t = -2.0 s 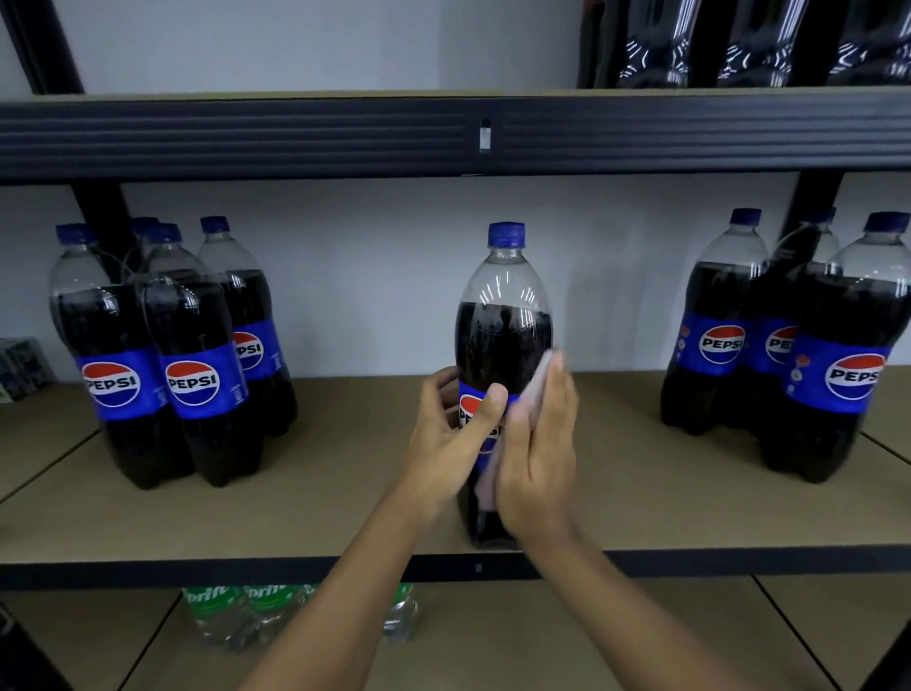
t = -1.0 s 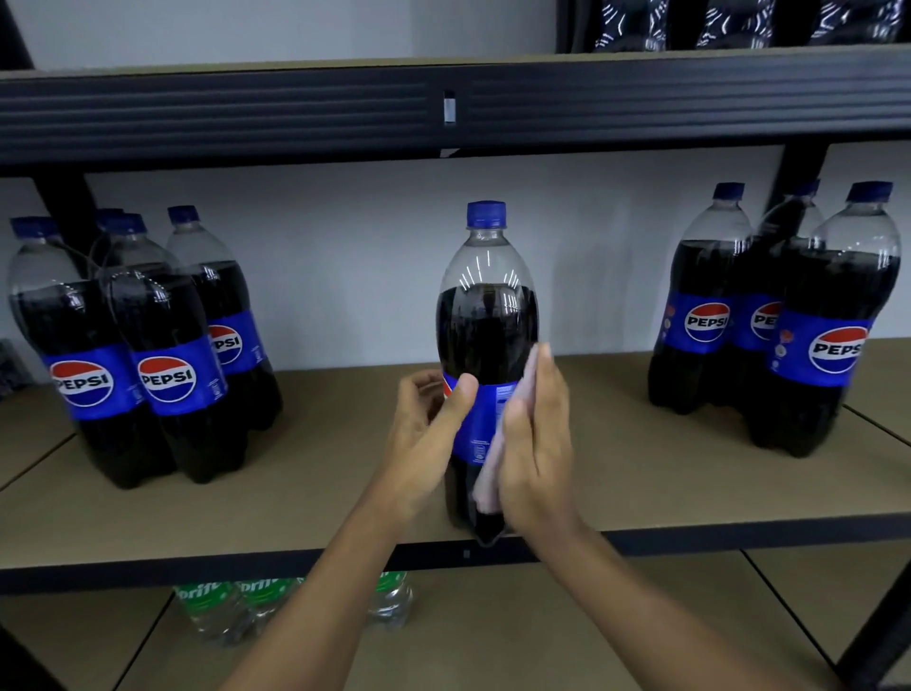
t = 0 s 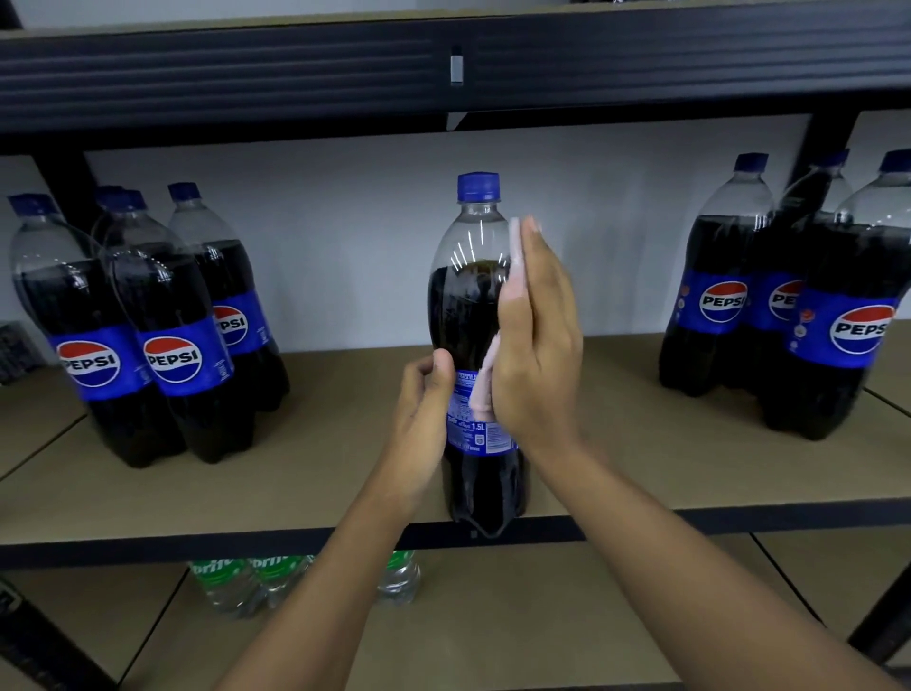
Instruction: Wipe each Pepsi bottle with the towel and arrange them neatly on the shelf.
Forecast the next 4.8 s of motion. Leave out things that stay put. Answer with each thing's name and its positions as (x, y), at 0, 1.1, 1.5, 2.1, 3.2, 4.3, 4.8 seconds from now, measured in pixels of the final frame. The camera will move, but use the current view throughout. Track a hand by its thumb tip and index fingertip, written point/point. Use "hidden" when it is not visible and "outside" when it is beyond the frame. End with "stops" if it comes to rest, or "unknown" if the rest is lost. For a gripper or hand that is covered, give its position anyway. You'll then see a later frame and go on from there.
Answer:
Pepsi bottle: (477, 360) (474, 364) (464, 362) (464, 363) (470, 362) (457, 365) (453, 368)
pink towel: (501, 325) (492, 473) (488, 359) (487, 313) (488, 474) (476, 362) (479, 340)
left hand: (443, 356)/(465, 360) (464, 366)/(454, 357) (453, 364)/(458, 354) (461, 385)/(451, 355) (459, 394)/(446, 374) (440, 383)/(445, 371) (444, 374)/(441, 371)
right hand: (523, 282)/(530, 230) (505, 438)/(527, 384) (508, 319)/(523, 263) (509, 262)/(504, 208) (498, 441)/(523, 377) (498, 314)/(516, 251) (502, 287)/(506, 225)

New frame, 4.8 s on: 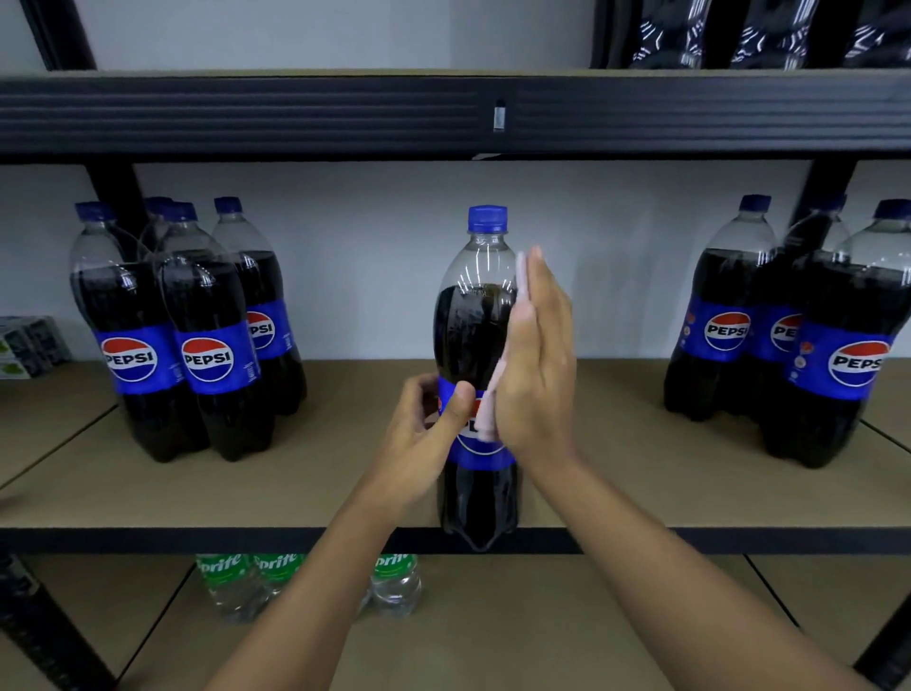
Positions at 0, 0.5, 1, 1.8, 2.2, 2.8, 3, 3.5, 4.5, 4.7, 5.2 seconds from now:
Pepsi bottle: (477, 379) (488, 381) (477, 381) (484, 398) (494, 403) (490, 393) (485, 399) (471, 366) (706, 326) (767, 329) (786, 326)
pink towel: (505, 353) (507, 486) (487, 280) (501, 435) (524, 507) (623, 533) (607, 507) stops
left hand: (469, 384)/(463, 382) (473, 370)/(449, 330) (474, 384)/(457, 328) (475, 375)/(453, 322) (477, 398)/(450, 355) (472, 413)/(447, 362) (467, 455)/(441, 399) (462, 437)/(444, 390) (672, 399)/(646, 363) (732, 403)/(698, 369) (753, 398)/(716, 363)
right hand: (527, 307)/(532, 252) (526, 446)/(538, 401) (486, 232)/(457, 198) (515, 407)/(546, 354) (542, 469)/(536, 424) (544, 456)/(543, 425) (495, 493)/(514, 424) (487, 449)/(500, 401) (688, 404)/(711, 368) (743, 413)/(775, 379) (764, 414)/(795, 388)

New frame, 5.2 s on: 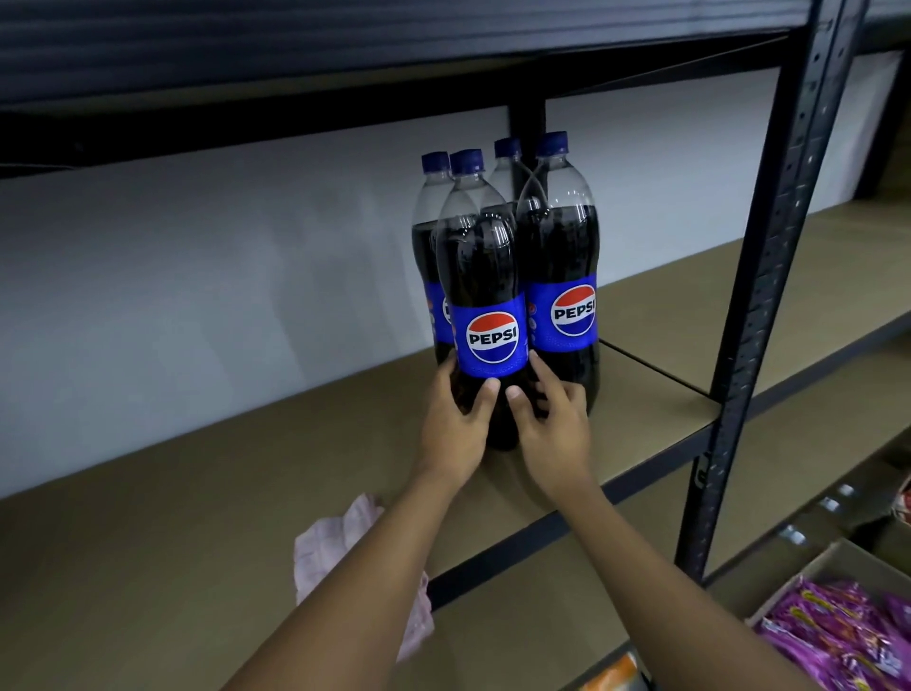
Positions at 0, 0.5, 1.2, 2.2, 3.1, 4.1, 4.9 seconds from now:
Pepsi bottle: (484, 301) (483, 302) hidden hidden (444, 320) stops
Pepsi bottle: outside outside outside outside (45, 510) (68, 501) (31, 507)
pink towel: (356, 570) (356, 570) (356, 570) (356, 570) (356, 570) (282, 618) outside
left hand: (498, 379)/(461, 348) (490, 383)/(468, 357) outside outside (92, 632)/(33, 574) outside outside/(62, 473)
right hand: (514, 390)/(537, 352) (520, 401)/(536, 385) outside outside (109, 632)/(174, 512) (258, 525)/(253, 495) (27, 569)/outside

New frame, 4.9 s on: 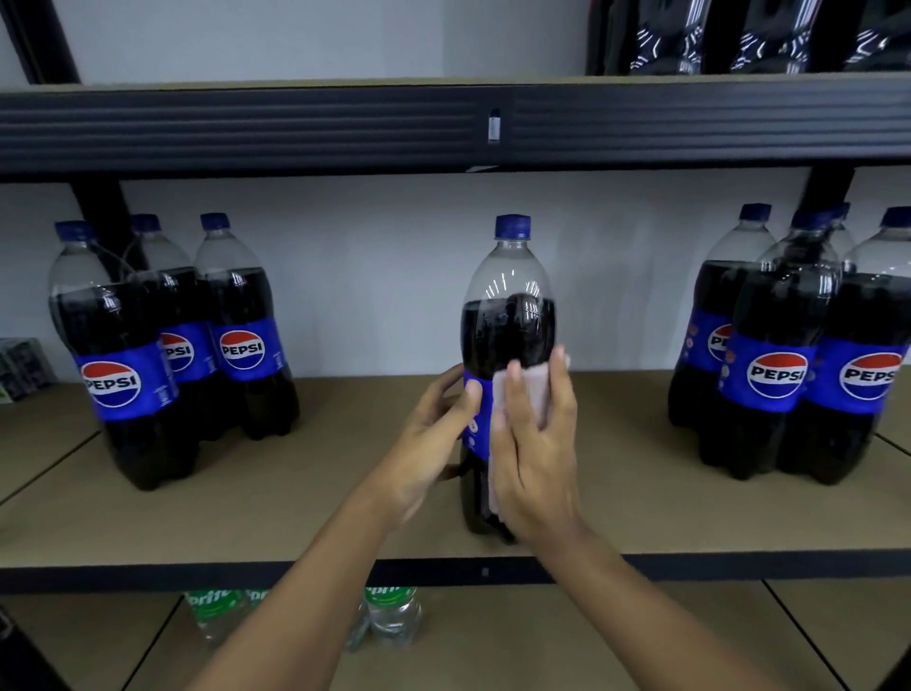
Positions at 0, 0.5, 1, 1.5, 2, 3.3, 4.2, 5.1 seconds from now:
Pepsi bottle: (505, 378) (504, 380) (506, 386) (503, 389) (500, 391) (494, 393) (493, 392) (484, 393)
pink towel: (518, 413) (517, 450) (523, 345) (528, 401) (514, 488) (513, 418) (508, 478) (506, 365)
left hand: (478, 384)/(484, 367) (481, 376)/(492, 374) (496, 379)/(509, 385) (460, 363)/(486, 367) (495, 395)/(481, 393) (466, 376)/(484, 371) (495, 391)/(472, 372) (473, 399)/(462, 380)
right hand: (501, 411)/(514, 353) (498, 453)/(516, 400) (539, 316)/(546, 261) (549, 360)/(574, 304) (524, 472)/(552, 414) (522, 400)/(550, 339) (518, 450)/(546, 391) (523, 323)/(531, 260)

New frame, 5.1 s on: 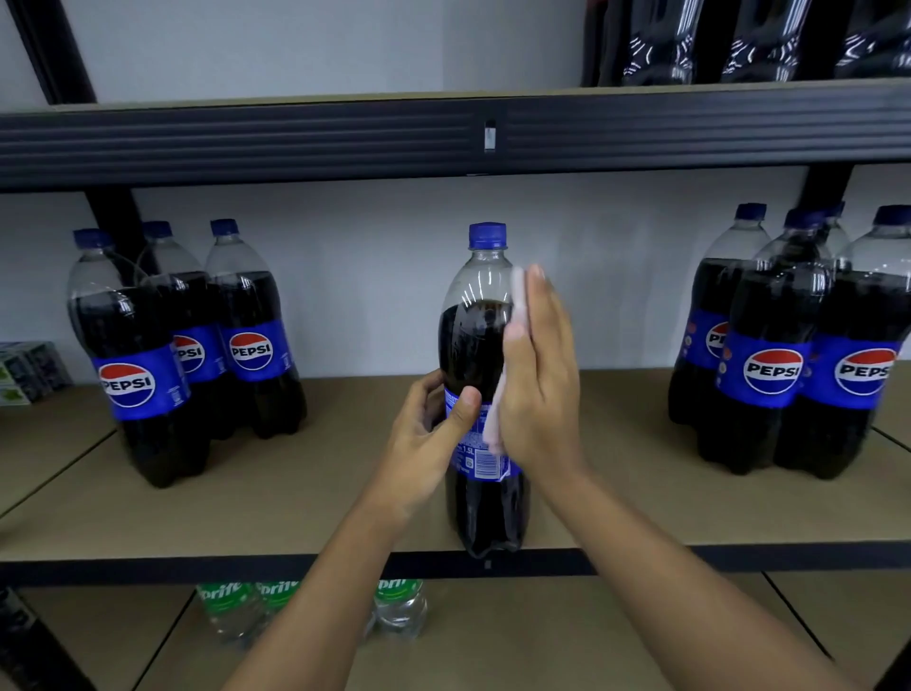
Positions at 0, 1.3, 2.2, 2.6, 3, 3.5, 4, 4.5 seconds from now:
pink towel: (507, 363) (511, 408) (511, 339) (510, 467) (508, 350) (509, 378) (502, 483) (505, 427)
left hand: (474, 396)/(463, 378) (475, 378)/(473, 371) (468, 358)/(482, 372) (480, 378)/(476, 372) (470, 377)/(462, 377) (440, 348)/(463, 356) (458, 374)/(471, 374) (462, 353)/(441, 311)
right hand: (521, 323)/(528, 262) (526, 373)/(543, 322) (527, 300)/(522, 246) (520, 444)/(545, 389) (531, 312)/(527, 262) (526, 340)/(539, 276) (517, 456)/(538, 403) (521, 396)/(539, 340)

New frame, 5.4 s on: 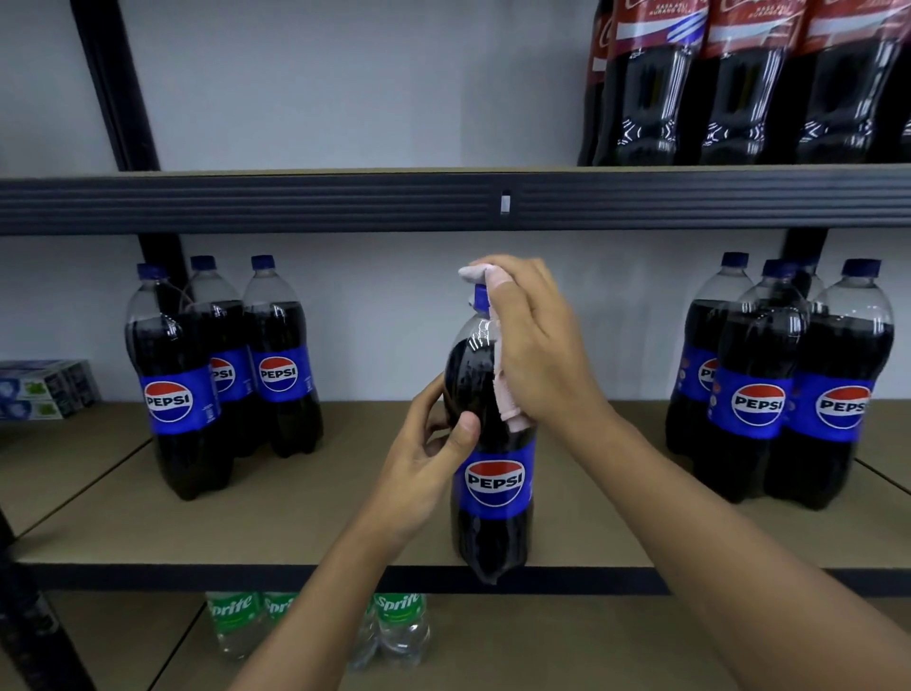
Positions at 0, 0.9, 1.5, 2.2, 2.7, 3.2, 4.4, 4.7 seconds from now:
Pepsi bottle: (491, 433) (495, 418) (497, 417) (492, 397) (571, 361) (643, 353) (653, 349) (653, 349)
pink towel: (498, 349) (514, 513) (600, 542) (617, 536) stops
left hand: (484, 418)/(466, 372) (485, 402)/(466, 367) (485, 425)/(465, 382) (481, 495)/(460, 439) (556, 434)/(543, 398) (628, 422)/(616, 397) (580, 414)/(571, 399) (437, 429)/(436, 417)
right hand: (498, 278)/(462, 276) (532, 468)/(537, 428) (574, 514)/(573, 514) (505, 501)/(521, 442) (577, 442)/(590, 409) (646, 429)/(657, 411) (630, 430)/(629, 426) (472, 427)/(469, 423)

